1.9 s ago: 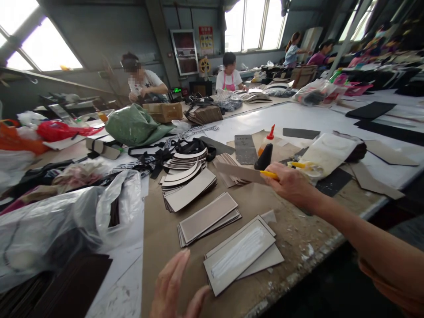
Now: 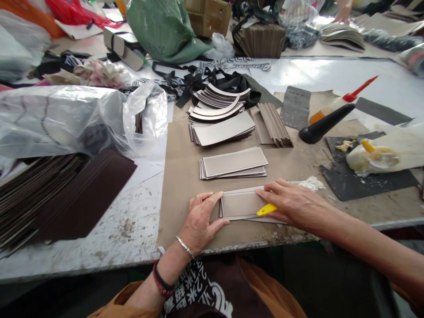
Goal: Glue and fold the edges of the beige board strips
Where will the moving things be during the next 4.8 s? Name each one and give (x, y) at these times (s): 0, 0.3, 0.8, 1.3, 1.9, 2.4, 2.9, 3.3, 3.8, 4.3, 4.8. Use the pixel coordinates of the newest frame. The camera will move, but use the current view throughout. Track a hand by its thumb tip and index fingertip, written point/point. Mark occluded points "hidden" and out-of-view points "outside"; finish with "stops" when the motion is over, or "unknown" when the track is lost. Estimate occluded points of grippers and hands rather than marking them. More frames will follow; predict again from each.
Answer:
yellow-handled glue brush: (272, 208) (272, 209) (272, 209) (270, 210) (311, 205) (284, 230) (278, 231) (290, 223) (310, 212) (337, 197) (318, 158)
beige board strip: (244, 205) (245, 205) (245, 205) (245, 204) (259, 203) (256, 203) (258, 203) (261, 200) (262, 200) (282, 203) (250, 215)
pale rectangular backing panel: (243, 203) (243, 203) (243, 203) (243, 203) (243, 203) (243, 203) (243, 203) (243, 203) (259, 200) (277, 201) (243, 209)
left hand: (227, 219)/(223, 193) (227, 219)/(227, 203) (227, 219)/(229, 205) (226, 218)/(230, 206) (226, 218)/(231, 206) (225, 219)/(230, 206) (240, 217)/(239, 210) (265, 239)/(266, 204) (251, 212)/(263, 200) (259, 220)/(261, 192) (261, 199)/(257, 201)
right hand: (268, 210)/(259, 195) (269, 210)/(260, 196) (270, 209)/(260, 196) (269, 209)/(259, 196) (306, 202)/(293, 189) (282, 218)/(274, 204) (277, 217)/(271, 204) (289, 214)/(281, 207) unknown

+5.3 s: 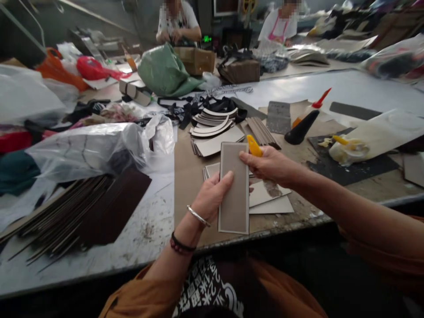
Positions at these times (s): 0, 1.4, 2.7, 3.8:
yellow-handled glue brush: (256, 148) (236, 153) (331, 95) (287, 154)
beige board strip: (234, 187) (225, 181) (254, 112) (237, 145)
pale rectangular backing panel: (234, 187) (225, 180) (255, 111) (236, 144)
left hand: (236, 173)/(241, 175) (225, 170)/(233, 181) unknown
right hand: (236, 156)/(249, 167) (220, 152)/(233, 161) (312, 78)/(306, 102) (261, 151)/(274, 169)

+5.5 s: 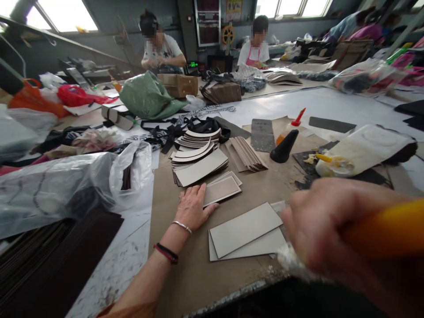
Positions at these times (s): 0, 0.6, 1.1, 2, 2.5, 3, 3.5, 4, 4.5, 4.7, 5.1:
yellow-handled glue brush: (371, 237) (252, 173) (259, 174) (266, 204) (251, 184) (249, 177) (269, 197) (249, 213) (280, 205) (247, 229) (250, 235)
pale rectangular backing panel: (246, 229) (246, 229) (246, 229) (235, 204) (239, 216) stops
left hand: (214, 201)/(205, 183) (219, 201)/(204, 181) (222, 204)/(208, 178) (221, 226)/(219, 203) (205, 216)/(195, 195) (205, 219)/(196, 198) (216, 238)/(210, 211) (218, 239)/(209, 208) stops
right hand: (332, 222)/(288, 217) (237, 177)/(247, 189) (249, 176)/(254, 184) (264, 217)/(262, 202) (251, 189)/(245, 181) (244, 177)/(242, 175) (254, 191)/(255, 197) (240, 209)/(244, 212) (268, 202)/(270, 200) (244, 227)/(239, 224) (245, 237)/(235, 231)

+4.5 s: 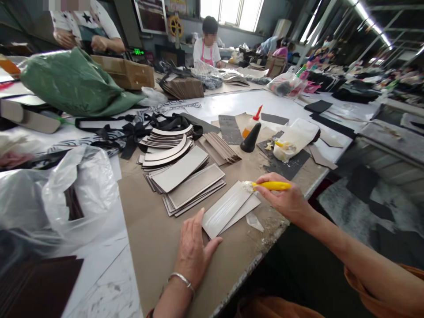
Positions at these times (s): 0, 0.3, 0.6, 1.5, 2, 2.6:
yellow-handled glue brush: (266, 186) (244, 215) (249, 219) (246, 211) (257, 211) (253, 219)
right hand: (257, 186)/(257, 184) (241, 214)/(235, 213) (245, 223)/(235, 220) (241, 212)/(239, 211) (253, 215)/(245, 212) (247, 222)/(237, 219)

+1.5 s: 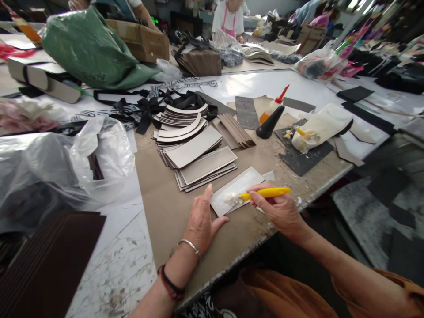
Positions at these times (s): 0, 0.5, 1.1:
yellow-handled glue brush: (258, 194) (270, 196) (266, 201)
right hand: (253, 194)/(250, 194) (265, 198)/(257, 195) (258, 204)/(249, 200)

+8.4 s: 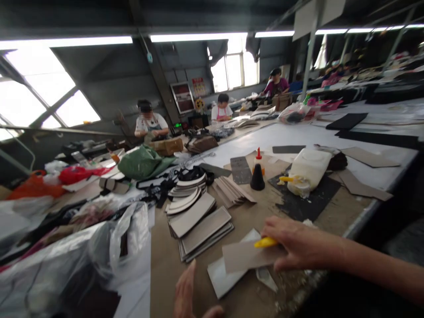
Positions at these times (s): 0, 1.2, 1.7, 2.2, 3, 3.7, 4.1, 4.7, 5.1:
yellow-handled glue brush: (270, 241) (249, 251) (248, 250) (248, 252) (262, 234) (263, 233) (264, 235) (266, 238) (268, 239)
pale rectangular backing panel: (231, 269) (231, 269) (231, 269) (231, 269) (231, 269) (231, 269) (231, 269) (244, 256) (240, 259)
beige board strip: (253, 254) (231, 264) (231, 265) (231, 264) (235, 260) (236, 259) (235, 259) (243, 254) (240, 256)
left hand: (212, 292)/(196, 262) (221, 294)/(207, 263) (221, 293)/(207, 265) (221, 293)/(208, 265) (220, 294)/(216, 273) (220, 293)/(217, 272) (219, 294)/(217, 272) (232, 280)/(231, 261) (231, 279)/(232, 261)
right hand: (282, 271)/(267, 248) (253, 262)/(243, 250) (251, 262)/(241, 249) (254, 263)/(244, 251) (262, 247)/(253, 234) (261, 246)/(251, 233) (261, 245)/(252, 235) (264, 247)/(254, 235) (267, 248)/(254, 234)

